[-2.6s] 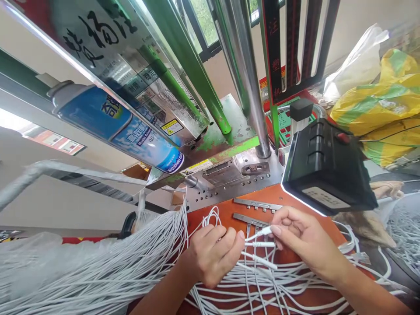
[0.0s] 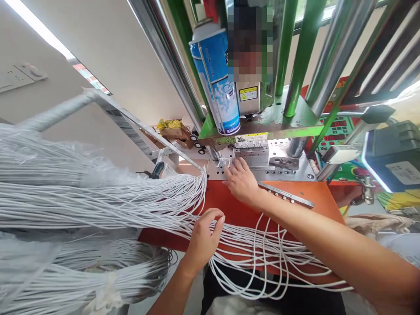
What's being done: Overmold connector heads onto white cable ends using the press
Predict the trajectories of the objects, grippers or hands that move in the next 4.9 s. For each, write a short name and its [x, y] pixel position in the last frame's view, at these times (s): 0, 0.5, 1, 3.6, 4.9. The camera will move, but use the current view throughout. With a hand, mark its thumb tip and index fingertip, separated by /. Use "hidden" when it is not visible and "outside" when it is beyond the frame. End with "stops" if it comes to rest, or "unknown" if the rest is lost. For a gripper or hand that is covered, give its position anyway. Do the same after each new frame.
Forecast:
bunch of white cables: [269, 245] [269, 245] [274, 233] [256, 171] [258, 179]
left hand: [224, 217]/[228, 216] [235, 220]/[239, 215] [279, 231]/[275, 234] [251, 158]/[256, 151] unknown
right hand: [223, 181]/[224, 168] [259, 186]/[255, 175] unknown

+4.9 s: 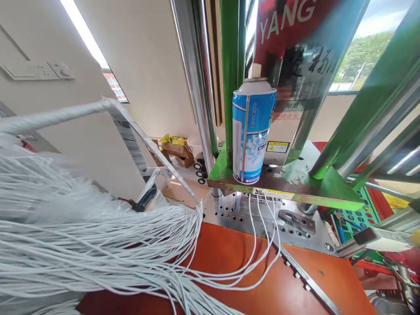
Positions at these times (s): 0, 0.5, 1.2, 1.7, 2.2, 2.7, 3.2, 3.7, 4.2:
metal jig bar with pins: [306, 279] [306, 279] [306, 279] [306, 279] [306, 279] [306, 279] [306, 279] [315, 282] [316, 286]
bunch of white cables: hidden hidden hidden outside outside outside outside [294, 313] outside

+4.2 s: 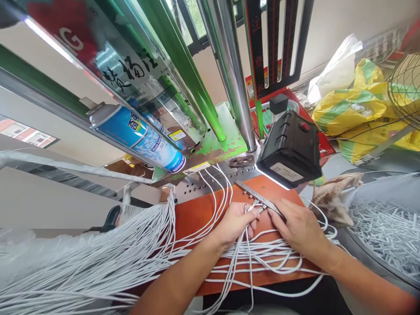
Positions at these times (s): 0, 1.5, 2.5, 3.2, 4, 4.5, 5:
bunch of white cables: [245, 227] [241, 234] [241, 230] [241, 229] [243, 234] [238, 241] [241, 229]
left hand: [265, 210]/[261, 219] [258, 203]/[256, 215] [243, 194]/[241, 203] [249, 200]/[247, 206] [252, 194]/[250, 208] [200, 223]/[208, 230] [238, 196]/[235, 202]

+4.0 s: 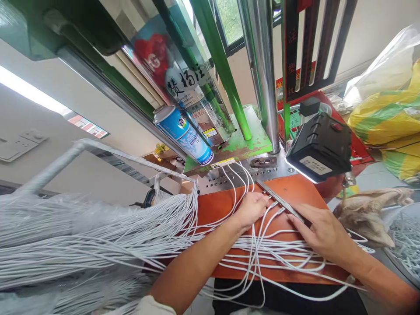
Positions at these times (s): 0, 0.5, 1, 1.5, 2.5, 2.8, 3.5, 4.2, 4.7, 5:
metal jig bar with pins: hidden hidden hidden hidden hidden hidden [257, 185] [270, 189] [265, 188] [265, 188]
metal jig bar with pins: [281, 201] [277, 198] [278, 199] [275, 202] [267, 208] stops
bunch of white cables: [241, 182] [241, 182] [241, 182] [241, 182] [231, 177] [228, 176] [240, 215] [233, 225] [238, 242] [249, 253]
left hand: [273, 193]/[270, 206] [224, 211]/[229, 219] [258, 194]/[254, 199] [260, 194]/[260, 205] [232, 162]/[235, 166] [221, 156]/[231, 161] [234, 205]/[249, 214] [233, 225]/[242, 238] [231, 239]/[239, 240] [244, 254]/[253, 244]

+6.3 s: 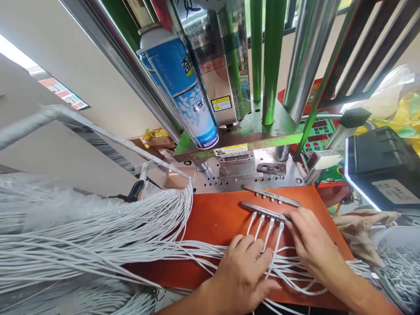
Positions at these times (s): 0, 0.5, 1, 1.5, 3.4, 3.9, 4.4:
bunch of white cables: [261, 241] [243, 183] [245, 185] [244, 194] [228, 187] stops
left hand: [287, 293]/[275, 257] [250, 170]/[245, 176] [235, 172]/[243, 158] [242, 174]/[239, 159] unknown

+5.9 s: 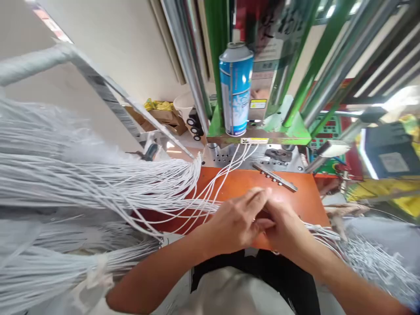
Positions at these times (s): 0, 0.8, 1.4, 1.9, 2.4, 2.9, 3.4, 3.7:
bunch of white cables: hidden [268, 224] [261, 197] [256, 196] [258, 199] [256, 199] stops
left hand: [270, 219]/[271, 195] [279, 224]/[279, 232] [280, 183]/[277, 192] [278, 183]/[269, 191] [279, 184]/[273, 194] [277, 184]/[270, 195] [264, 176]/[259, 181] [264, 176]/[261, 183]
right hand: [257, 211]/[251, 209] [293, 211]/[293, 221] [292, 184]/[287, 180] [283, 189]/[278, 188] [280, 191]/[276, 190] stops

